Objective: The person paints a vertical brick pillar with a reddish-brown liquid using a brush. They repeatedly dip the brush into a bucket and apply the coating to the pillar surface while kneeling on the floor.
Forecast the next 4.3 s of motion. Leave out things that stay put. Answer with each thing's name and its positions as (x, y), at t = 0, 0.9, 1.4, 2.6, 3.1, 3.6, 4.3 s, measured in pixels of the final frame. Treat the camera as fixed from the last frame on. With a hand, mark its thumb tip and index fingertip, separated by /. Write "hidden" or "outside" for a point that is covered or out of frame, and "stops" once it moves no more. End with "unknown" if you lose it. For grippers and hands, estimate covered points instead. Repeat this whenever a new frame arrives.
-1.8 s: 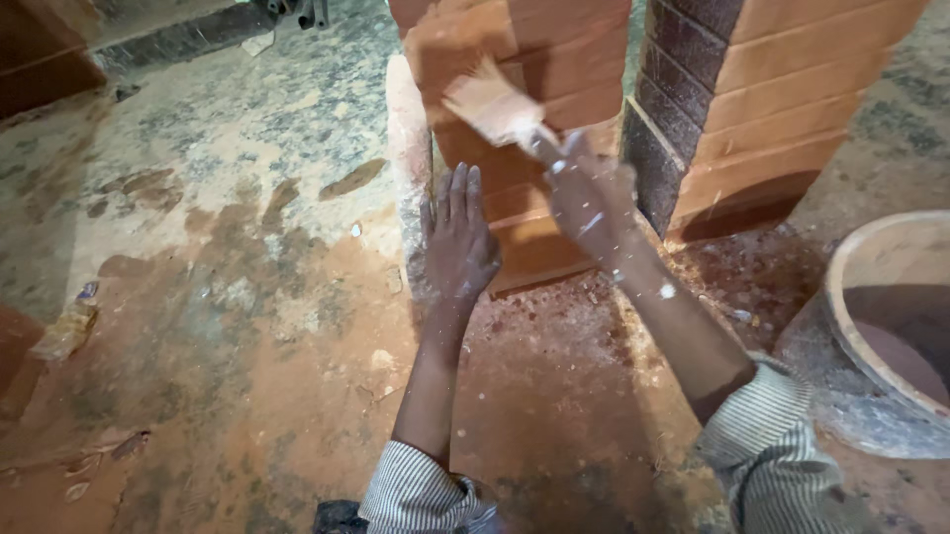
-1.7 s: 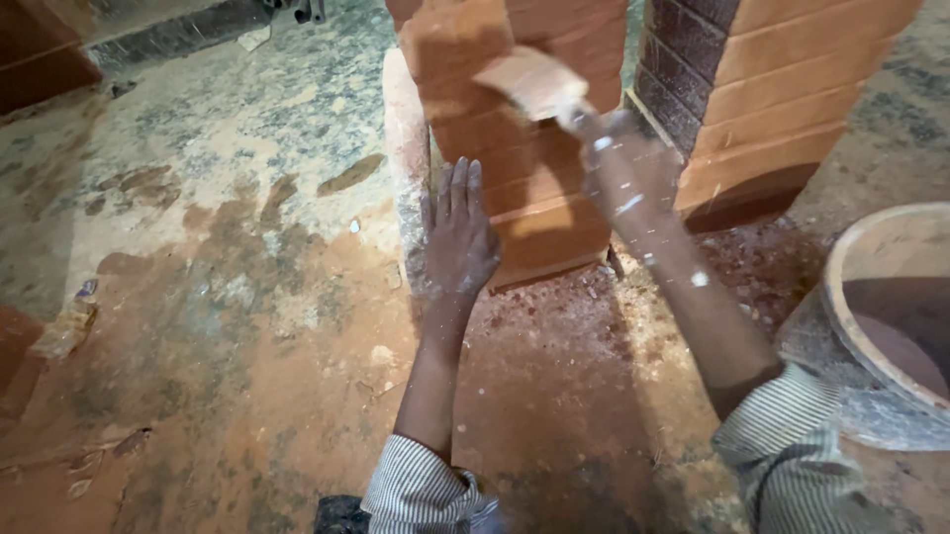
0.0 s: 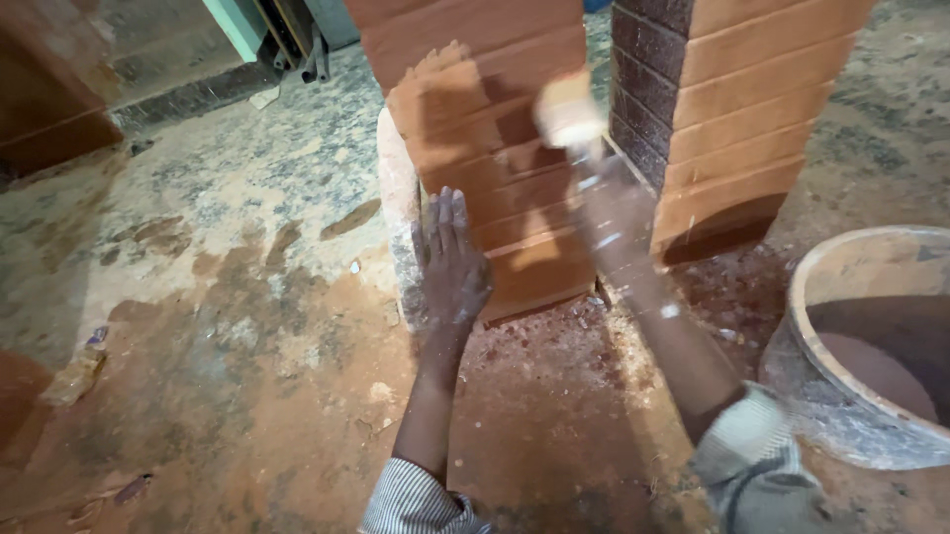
wide paintbrush: (574, 122) (639, 143) (466, 206) (492, 210) (678, 146) (495, 269) (613, 192)
left hand: (466, 251)/(453, 194) (487, 257)/(478, 198) (468, 259)/(446, 204) (468, 267)/(451, 209) (474, 266)/(465, 210) (479, 268)/(459, 217) (480, 268)/(472, 215)
right hand: (597, 167)/(598, 176) (648, 168)/(677, 188) (505, 250)/(484, 215) (537, 233)/(528, 212) (684, 203)/(698, 181) (516, 288)/(519, 273) (619, 233)/(629, 234)

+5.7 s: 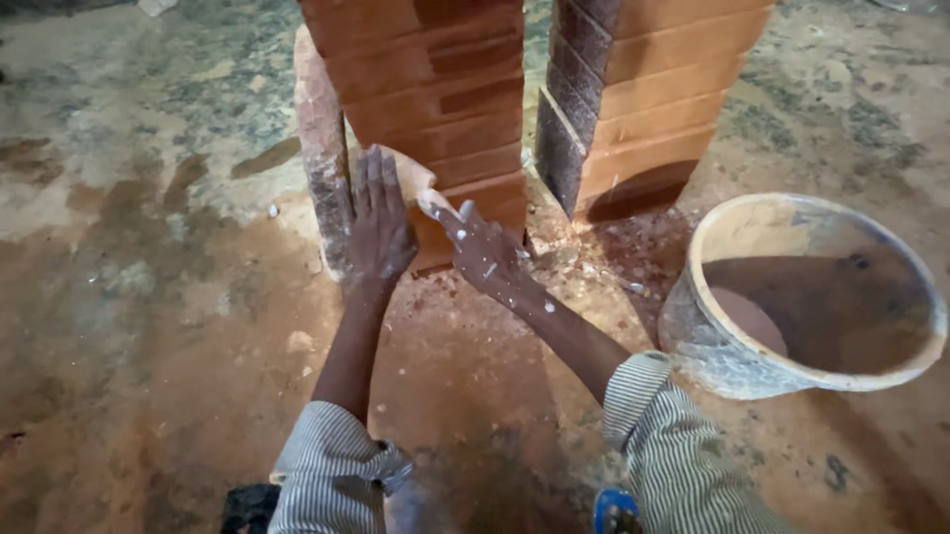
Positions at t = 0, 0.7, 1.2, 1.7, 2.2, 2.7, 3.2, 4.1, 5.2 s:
wide paintbrush: (419, 190) (575, 88) (547, 101) (548, 86) (482, 150) (439, 190) (457, 127) (431, 102) (420, 55)
left hand: (396, 210)/(379, 152) (431, 244)/(451, 181) (544, 287)/(549, 230) (664, 340)/(649, 321) (505, 238)/(497, 212) (416, 234)/(401, 188) (408, 235)/(392, 182) (400, 223)/(390, 172) (404, 235)/(390, 183)
right hand: (450, 234)/(436, 207) (589, 129)/(598, 102) (574, 145)/(573, 128) (590, 141)/(587, 110) (572, 142)/(576, 106) (472, 244)/(461, 212) (470, 170)/(467, 131) (465, 170)/(458, 120) (468, 156)/(455, 101)

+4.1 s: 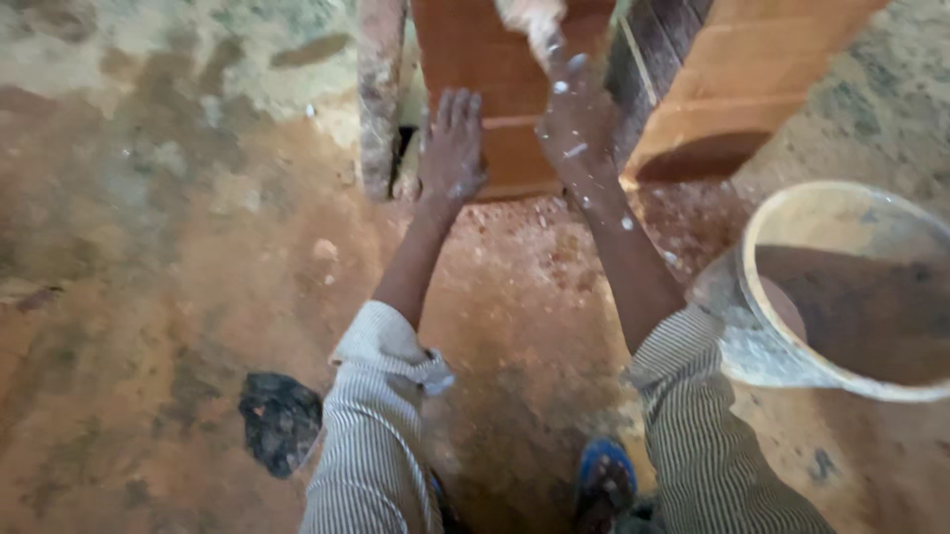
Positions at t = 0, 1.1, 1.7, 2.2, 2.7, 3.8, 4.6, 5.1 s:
wide paintbrush: (537, 21) outside (541, 71) (544, 124) (715, 135) (822, 295) (819, 318) (830, 281)
paint-stained plastic bucket: (842, 289) (842, 289) (842, 289) (842, 289) (842, 289) (906, 260) (939, 279) (926, 261)
left hand: (472, 153)/(473, 95) (473, 166)/(470, 108) (484, 167)/(483, 107) (487, 179)/(487, 120) (597, 265)/(594, 242) (743, 344)/(745, 312) (758, 365)/(764, 333) (757, 339)/(759, 313)
right hand: (555, 107)/(562, 47) (563, 91)/(565, 24) (564, 130)/(561, 91) (560, 171)/(558, 145) (738, 201)/(728, 179) (822, 305)/(835, 308) (792, 336)/(797, 337) (884, 310)/(893, 298)

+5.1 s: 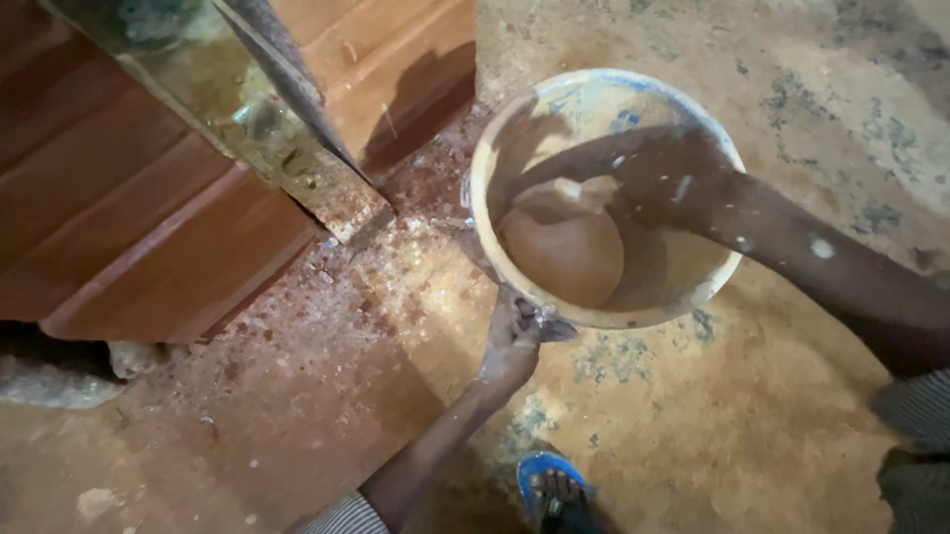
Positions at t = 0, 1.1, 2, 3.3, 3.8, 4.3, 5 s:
wide paintbrush: (576, 196) (637, 124) outside (215, 275) outside (100, 183) outside
paint-stained plastic bucket: (603, 202) (587, 213) (586, 234) stops
left hand: (550, 312)/(536, 280) (538, 309)/(510, 277) (366, 266)/(346, 258) outside (62, 341)/outside (48, 344)/outside (22, 379)/outside
right hand: (631, 197)/(632, 178) (671, 158)/(672, 128) (391, 89)/(400, 86) (253, 288)/(255, 265) (20, 120)/outside (247, 260)/(193, 203) (7, 210)/outside

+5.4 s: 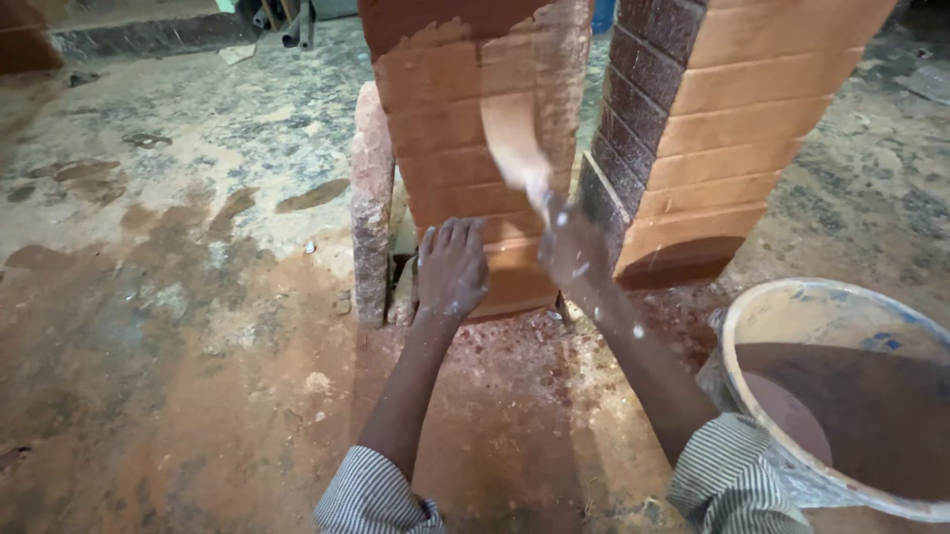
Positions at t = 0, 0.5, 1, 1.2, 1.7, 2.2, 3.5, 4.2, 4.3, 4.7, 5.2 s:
wide paintbrush: (522, 156) (521, 263) (513, 126) (515, 89) (521, 264) (579, 95) (551, 241) (559, 231) (595, 228) (544, 232) (471, 223)
left hand: (476, 258)/(476, 222) (473, 255)/(469, 218) (448, 272)/(444, 233) (450, 276)/(444, 233) (478, 262)/(472, 222) (480, 269)/(479, 227) (407, 323)/(400, 279) (433, 294)/(416, 248) (430, 294)/(416, 247) (435, 305)/(420, 247) (419, 296)/(409, 248)
right hand: (554, 232)/(555, 202) (551, 297)/(543, 269) (543, 194)/(545, 155) (542, 182)/(547, 131) (546, 312)/(544, 282) (604, 177)/(610, 130) (550, 274)/(554, 275) (553, 284)/(561, 282) (584, 286)/(601, 275) (523, 279)/(530, 273) (483, 275)/(492, 261)

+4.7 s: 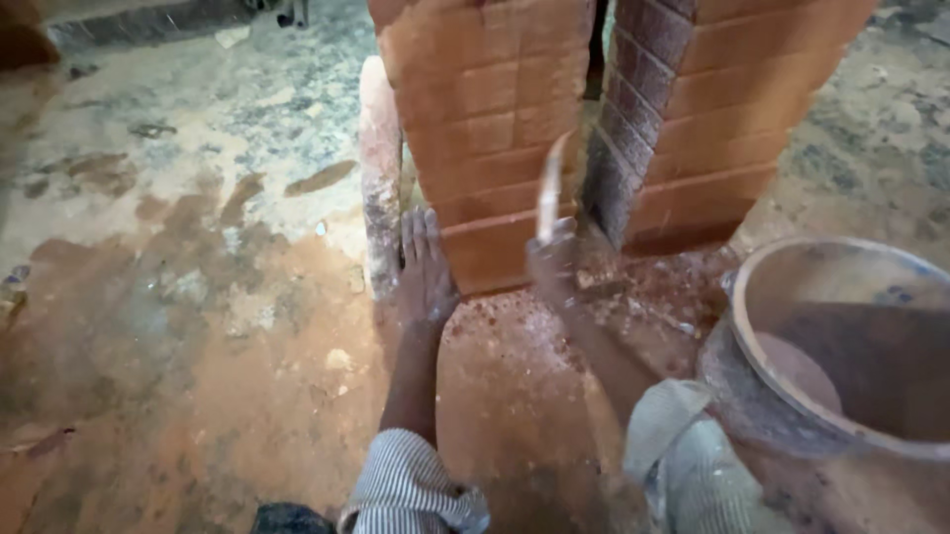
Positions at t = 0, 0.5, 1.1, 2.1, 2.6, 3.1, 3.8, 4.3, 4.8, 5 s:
wide paintbrush: (551, 193) (475, 187) (600, 126) (690, 129) (397, 178) (648, 102) (457, 132) (469, 191) (491, 190) (492, 249)
left hand: (444, 271)/(426, 214) (427, 263)/(414, 216) (405, 259)/(382, 210) (422, 221)/(410, 166) (377, 230)/(370, 155) (421, 211)/(405, 145) (395, 227)/(376, 163) (407, 215)/(387, 156) (414, 238)/(419, 168) (421, 231)/(427, 163)
right hand: (531, 242)/(538, 236) (490, 240)/(499, 225) (574, 187)/(591, 176) (654, 173)/(677, 173) (413, 228)/(422, 197) (631, 166)/(642, 161) (494, 203)/(494, 155) (498, 215)/(501, 236) (526, 251)/(522, 212) (521, 283)/(516, 257)

